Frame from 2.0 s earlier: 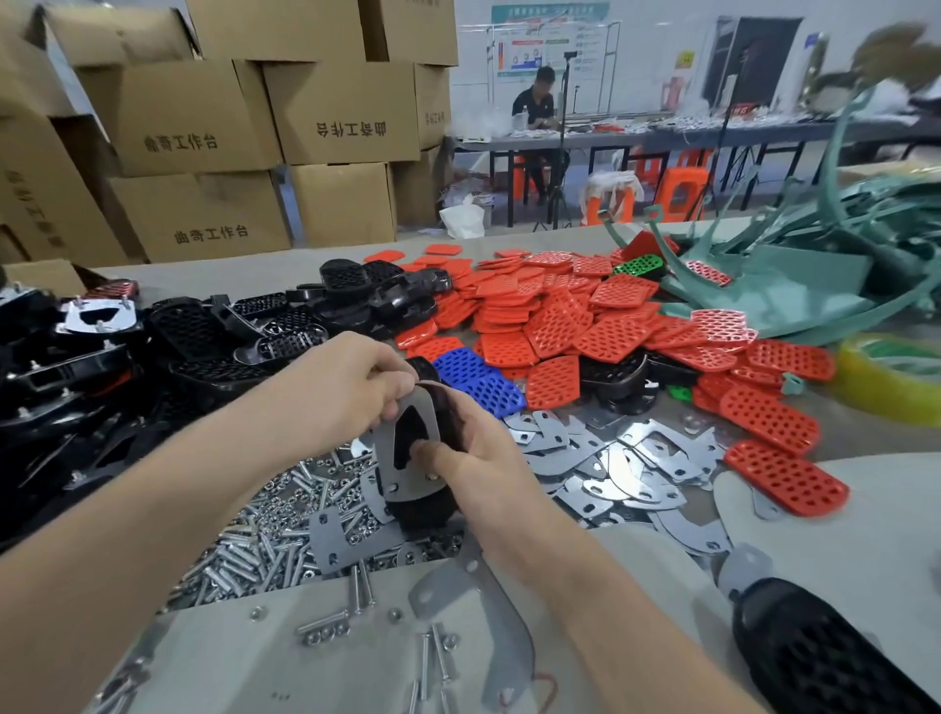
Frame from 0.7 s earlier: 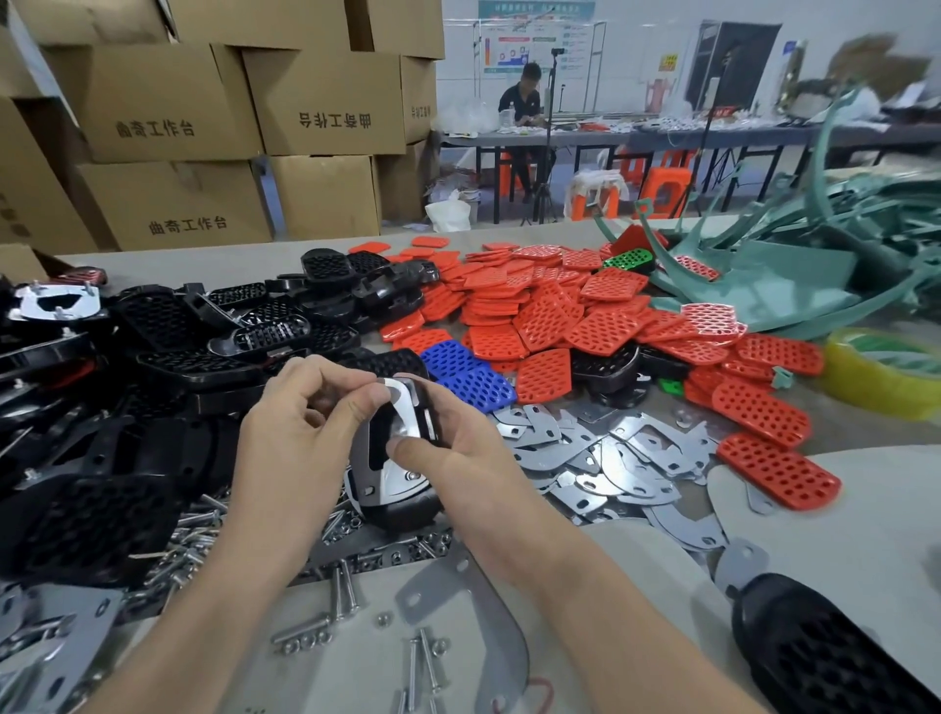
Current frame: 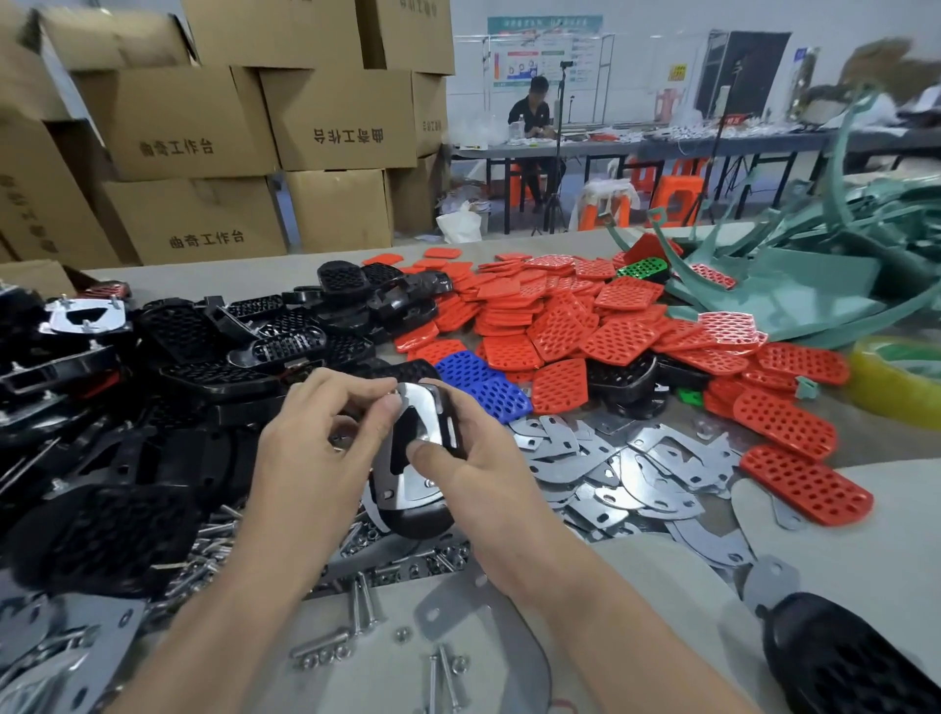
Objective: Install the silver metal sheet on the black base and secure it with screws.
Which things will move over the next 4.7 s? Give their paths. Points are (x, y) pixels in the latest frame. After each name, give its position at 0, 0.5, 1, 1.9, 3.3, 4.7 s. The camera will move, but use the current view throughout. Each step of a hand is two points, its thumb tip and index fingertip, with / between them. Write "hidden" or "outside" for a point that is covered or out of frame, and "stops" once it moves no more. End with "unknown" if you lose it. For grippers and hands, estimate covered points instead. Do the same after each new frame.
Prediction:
black base with silver metal plate: (413, 458) (417, 460) (413, 464) (416, 465) (474, 422) (434, 467)
left hand: (396, 400)/(400, 397) (398, 402)/(410, 388) (401, 402)/(403, 401) (382, 406)/(417, 394) (393, 482)/(383, 473) (397, 412)/(409, 403)
right hand: (415, 451)/(397, 396) (417, 452)/(400, 397) (417, 452)/(401, 396) (414, 455)/(404, 401) (471, 420)/(458, 373) (431, 419)/(417, 408)

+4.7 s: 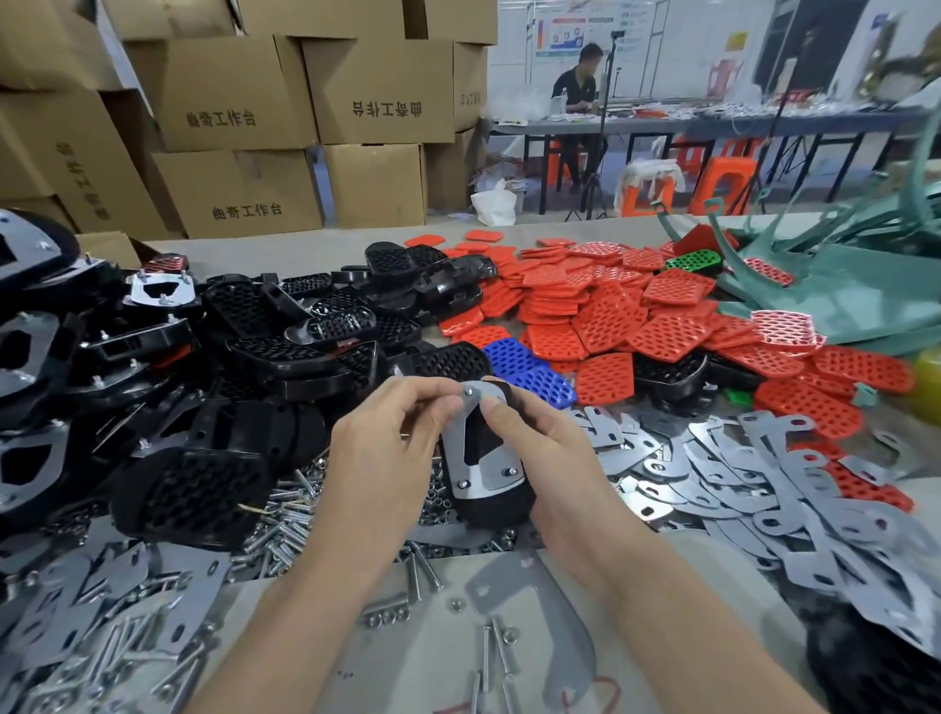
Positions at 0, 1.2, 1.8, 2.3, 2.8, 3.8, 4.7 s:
black base with silver metal plate: (487, 452) (480, 467) (478, 465) (480, 467) (469, 472) stops
right hand: (484, 405)/(469, 394) (471, 401)/(452, 393) (469, 399)/(457, 390) (470, 402)/(455, 394) (459, 403)/(444, 394) stops

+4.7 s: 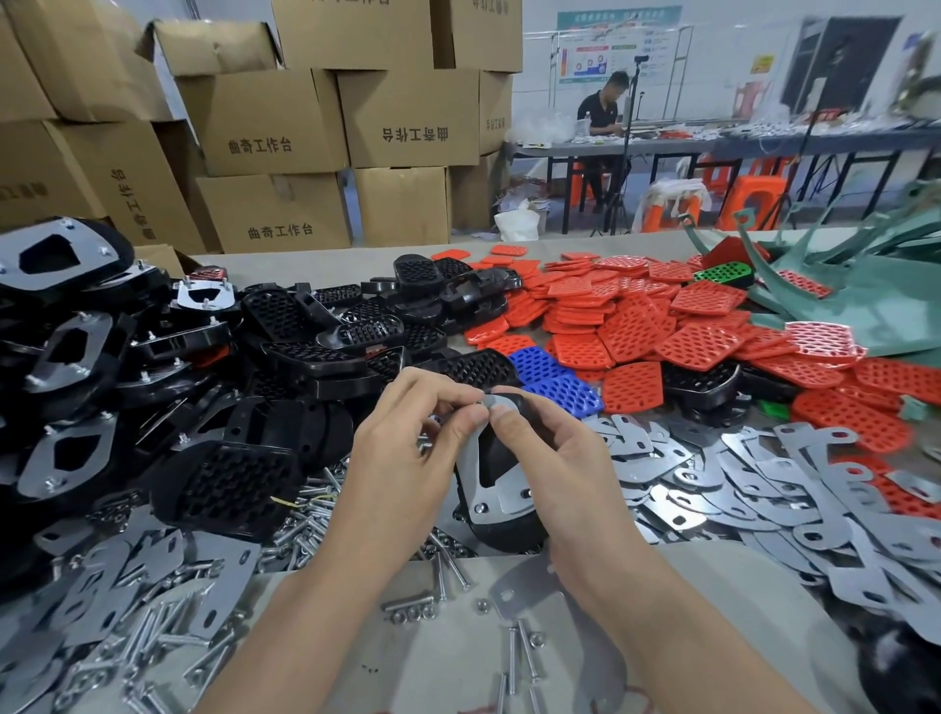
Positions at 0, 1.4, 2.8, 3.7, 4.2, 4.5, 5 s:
black base with silver metal plate: (498, 473) (506, 434) (504, 430) (483, 475) (489, 477) stops
left hand: (483, 403)/(485, 401) (452, 387)/(467, 352) (470, 401)/(476, 417) (472, 400)/(476, 398) (469, 410)/(492, 392) (470, 409)/(495, 393) (480, 405)/(478, 397)
right hand: (491, 405)/(477, 396) (499, 388)/(501, 369) (479, 407)/(496, 369) (483, 407)/(465, 389) stops

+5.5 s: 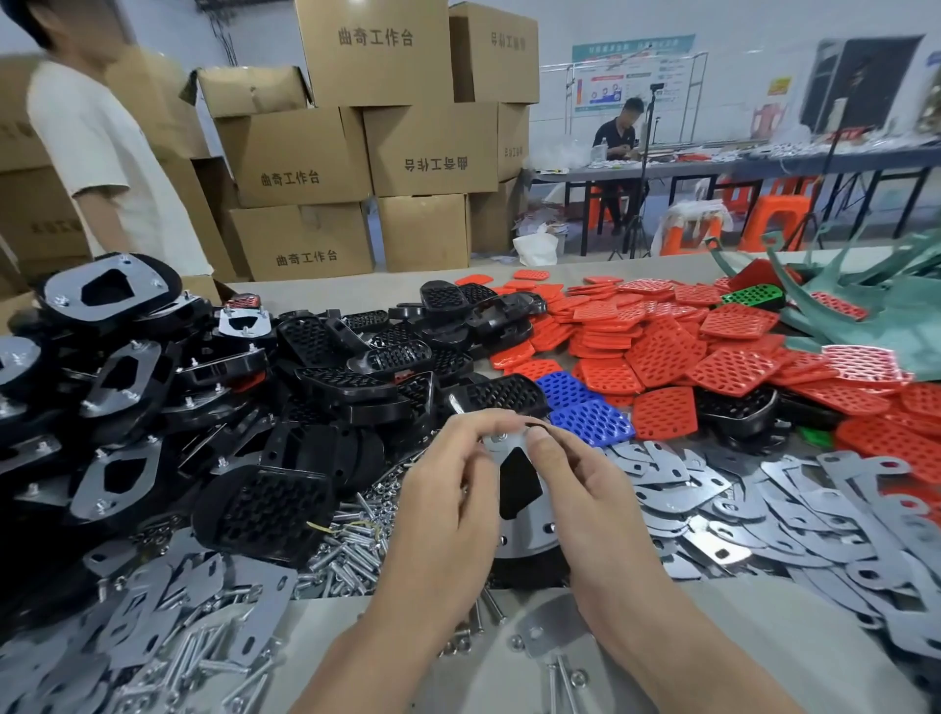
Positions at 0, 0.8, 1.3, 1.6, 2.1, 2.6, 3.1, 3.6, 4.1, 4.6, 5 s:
black base with silver metal plate: (522, 506) (523, 505) (525, 506) (532, 484) (545, 464) (546, 458) (543, 454) (550, 452) (548, 459) (545, 461) (539, 449)
left hand: (491, 443)/(524, 420) (518, 434)/(509, 431) (499, 437)/(530, 426) (511, 425)/(500, 428) (502, 418)/(505, 429) (508, 433)/(515, 430) (500, 420)/(522, 451) (510, 421)/(535, 456) (510, 430)/(513, 438) (509, 445)/(499, 450) (513, 428)/(537, 455)
right hand: (525, 433)/(496, 424) (530, 431)/(499, 424) (530, 432)/(501, 425) (533, 426)/(518, 415) (545, 424)/(537, 392) (532, 439)/(534, 400) (520, 436)/(532, 399) (531, 437)/(541, 400) (539, 437)/(535, 400) (535, 444)/(531, 406) (525, 448)/(530, 396)

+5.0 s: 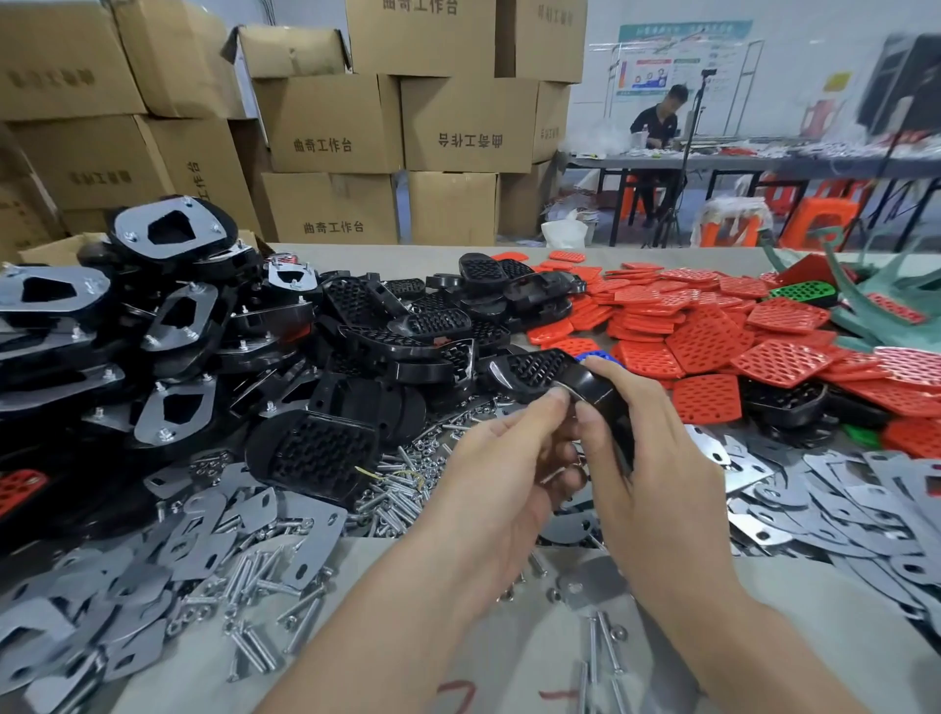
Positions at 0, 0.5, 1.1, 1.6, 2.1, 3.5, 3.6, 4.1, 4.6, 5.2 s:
black base with silver metal plate: (595, 414) (600, 419) (631, 428) (612, 406) (611, 402) (518, 428) (517, 435) (517, 425) (522, 433) (519, 433)
left hand: (568, 392)/(595, 418) (560, 394)/(556, 414) (455, 481)/(459, 484) (460, 465)/(458, 469) (496, 415)/(502, 428) (538, 445)/(567, 433) (536, 449)/(567, 436) (524, 447)/(550, 434) (533, 435)/(569, 407) (536, 438)/(554, 426)
right hand: (583, 411)/(590, 361) (589, 400)/(582, 363) (647, 408)/(624, 391) (629, 398)/(623, 372) (613, 427)/(579, 385) (542, 450)/(547, 410) (538, 455)/(539, 414) (537, 445)/(542, 403) (536, 443)/(537, 408) (534, 441)/(536, 413)

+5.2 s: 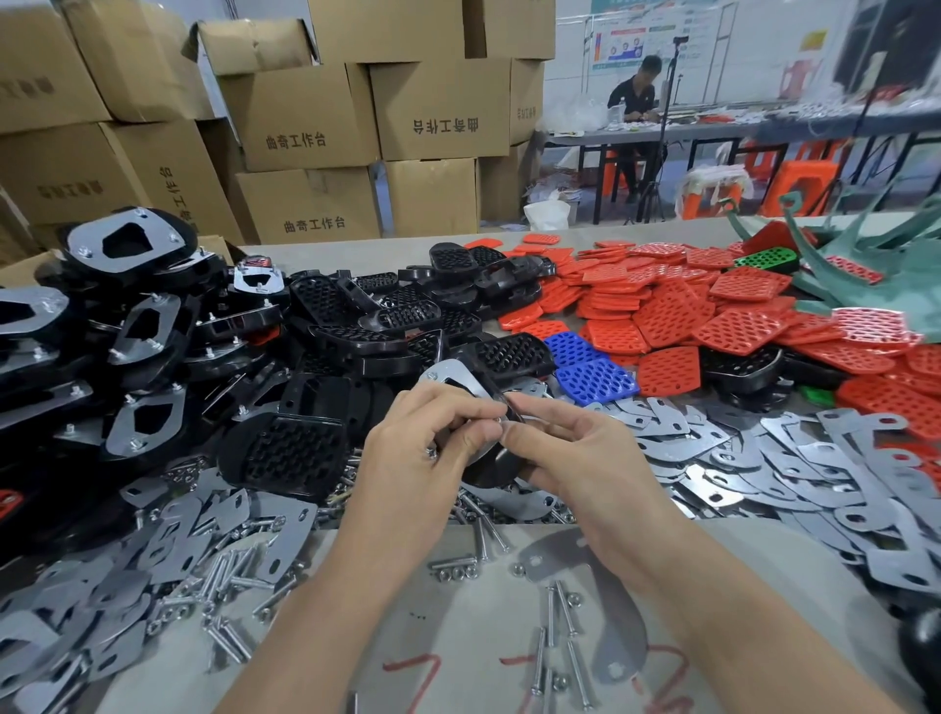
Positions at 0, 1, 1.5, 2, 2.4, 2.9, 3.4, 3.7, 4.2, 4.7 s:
black base with silver metal plate: (476, 420) (477, 422) (479, 420) (496, 421) (500, 410) (505, 402) (507, 396) (510, 393) (503, 399) (503, 401)
left hand: (491, 423)/(507, 411) (481, 423)/(508, 378) (494, 424)/(497, 418) (490, 428)/(494, 428) (499, 411)/(499, 424) (497, 412)/(498, 421) (495, 418)/(504, 410) (499, 399)/(508, 408) (503, 406)/(503, 430) (496, 410)/(505, 418)
right hand: (491, 426)/(495, 399) (496, 432)/(498, 403) (503, 435)/(494, 402) (487, 440)/(497, 380) (495, 418)/(509, 365) (502, 418)/(508, 365) (510, 420)/(515, 362) (512, 417)/(518, 358) (501, 416)/(508, 361) (501, 420)/(509, 364)

